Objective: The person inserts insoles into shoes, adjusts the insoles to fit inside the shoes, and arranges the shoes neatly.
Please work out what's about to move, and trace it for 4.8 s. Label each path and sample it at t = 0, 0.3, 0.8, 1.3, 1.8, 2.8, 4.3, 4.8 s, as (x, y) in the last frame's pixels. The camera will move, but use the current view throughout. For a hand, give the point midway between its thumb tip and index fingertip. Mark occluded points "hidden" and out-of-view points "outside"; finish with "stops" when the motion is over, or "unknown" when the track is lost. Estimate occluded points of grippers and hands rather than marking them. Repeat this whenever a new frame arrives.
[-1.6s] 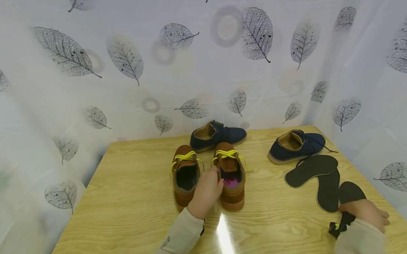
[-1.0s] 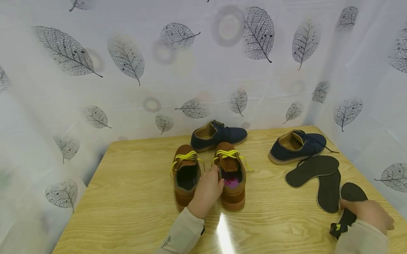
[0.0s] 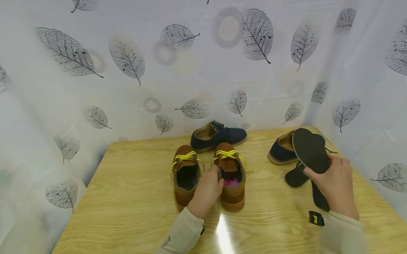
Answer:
black insole: (316, 164) (285, 162) (248, 166) (244, 178) (243, 178) (260, 181) (235, 194) (232, 187)
left hand: (221, 178) (221, 178) (229, 169) (231, 175) (231, 173) (225, 179) (224, 171) (225, 170)
right hand: (317, 164) (285, 160) (254, 167) (238, 176) (234, 173) (260, 172) (235, 179) (232, 174)

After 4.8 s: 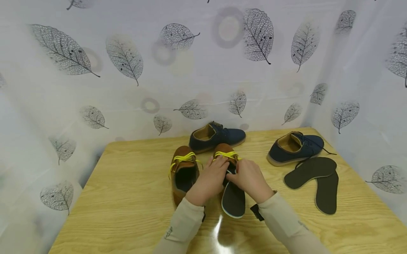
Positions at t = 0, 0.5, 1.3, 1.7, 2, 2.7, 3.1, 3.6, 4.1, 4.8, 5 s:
black insole: (233, 190) (232, 190) (232, 188) (235, 186) (235, 183) (234, 177) (232, 176) (234, 177) (232, 174) (230, 171) (230, 172)
right hand: (233, 177) (228, 171) (231, 206) (236, 207) (241, 202) (241, 189) (243, 188) (242, 191) (232, 188) (229, 179) (228, 179)

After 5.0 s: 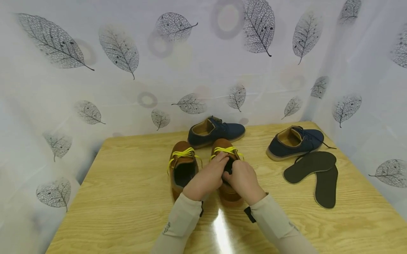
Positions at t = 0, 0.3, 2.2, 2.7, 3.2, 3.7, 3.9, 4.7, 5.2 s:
brown shoe with yellow laces: (184, 170) (184, 170) (184, 170) (184, 170) (184, 170) (185, 176) (185, 176) (181, 177) (166, 176)
left hand: (224, 166) (225, 166) (224, 167) (223, 168) (208, 157) (173, 167) (174, 174) (171, 179) (153, 175)
right hand: (227, 175) (226, 174) (229, 173) (229, 179) (242, 170) (243, 171) (239, 170) (187, 179) (168, 178)

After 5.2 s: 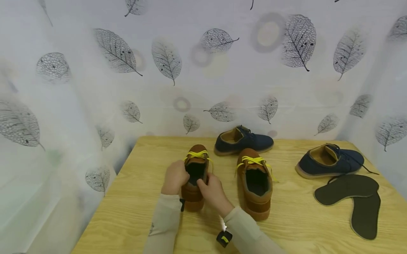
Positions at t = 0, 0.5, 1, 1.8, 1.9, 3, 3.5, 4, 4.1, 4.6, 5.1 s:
black insole: (256, 181) (256, 181) (256, 181) (256, 181) (256, 181) (256, 181) (256, 183) (246, 184) (242, 183) (207, 171) (194, 165)
brown shoe with yellow laces: (196, 176) (174, 165) (164, 166) stops
brown shoe with yellow laces: (255, 183) (255, 183) (255, 183) (255, 183) (255, 183) (255, 182) (255, 184) (243, 185) (238, 183) (205, 171) (194, 167)
left hand: (184, 174) (160, 164) (148, 161) (148, 158) (150, 156) (246, 179) (244, 186) (233, 184) (228, 182) (195, 170) (182, 163)
right hand: (198, 179) (175, 171) (164, 169) (172, 171) (176, 173) (272, 187) (268, 189) (255, 193) (251, 192) (219, 178) (203, 172)

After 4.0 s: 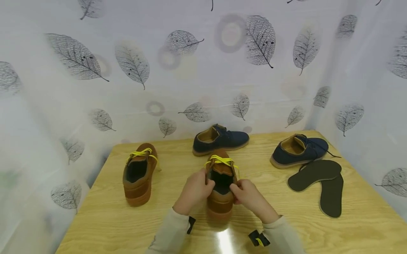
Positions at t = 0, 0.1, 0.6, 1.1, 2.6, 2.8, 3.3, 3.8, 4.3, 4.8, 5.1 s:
black insole: (221, 182) (216, 181) (181, 173) (169, 168) stops
brown shoe with yellow laces: (220, 183) (215, 182) (181, 173) (171, 170) stops
left hand: (209, 183) (204, 182) (169, 173) (158, 168) (156, 167) (159, 164) (192, 150) (202, 142) (205, 141) (207, 145) (207, 148)
right hand: (231, 190) (226, 189) (194, 179) (179, 175) (206, 172) (217, 169) (232, 164) (237, 166) (240, 167) stops

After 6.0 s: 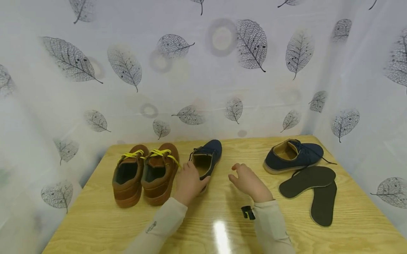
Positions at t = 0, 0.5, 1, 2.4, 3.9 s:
navy blue shoe: (205, 162) (203, 171) (202, 178) (199, 180) (197, 181)
left hand: (200, 172) (200, 185) (201, 194) (193, 193) (187, 192)
right hand: (230, 174) (229, 174) (229, 175) (274, 176) (298, 182)

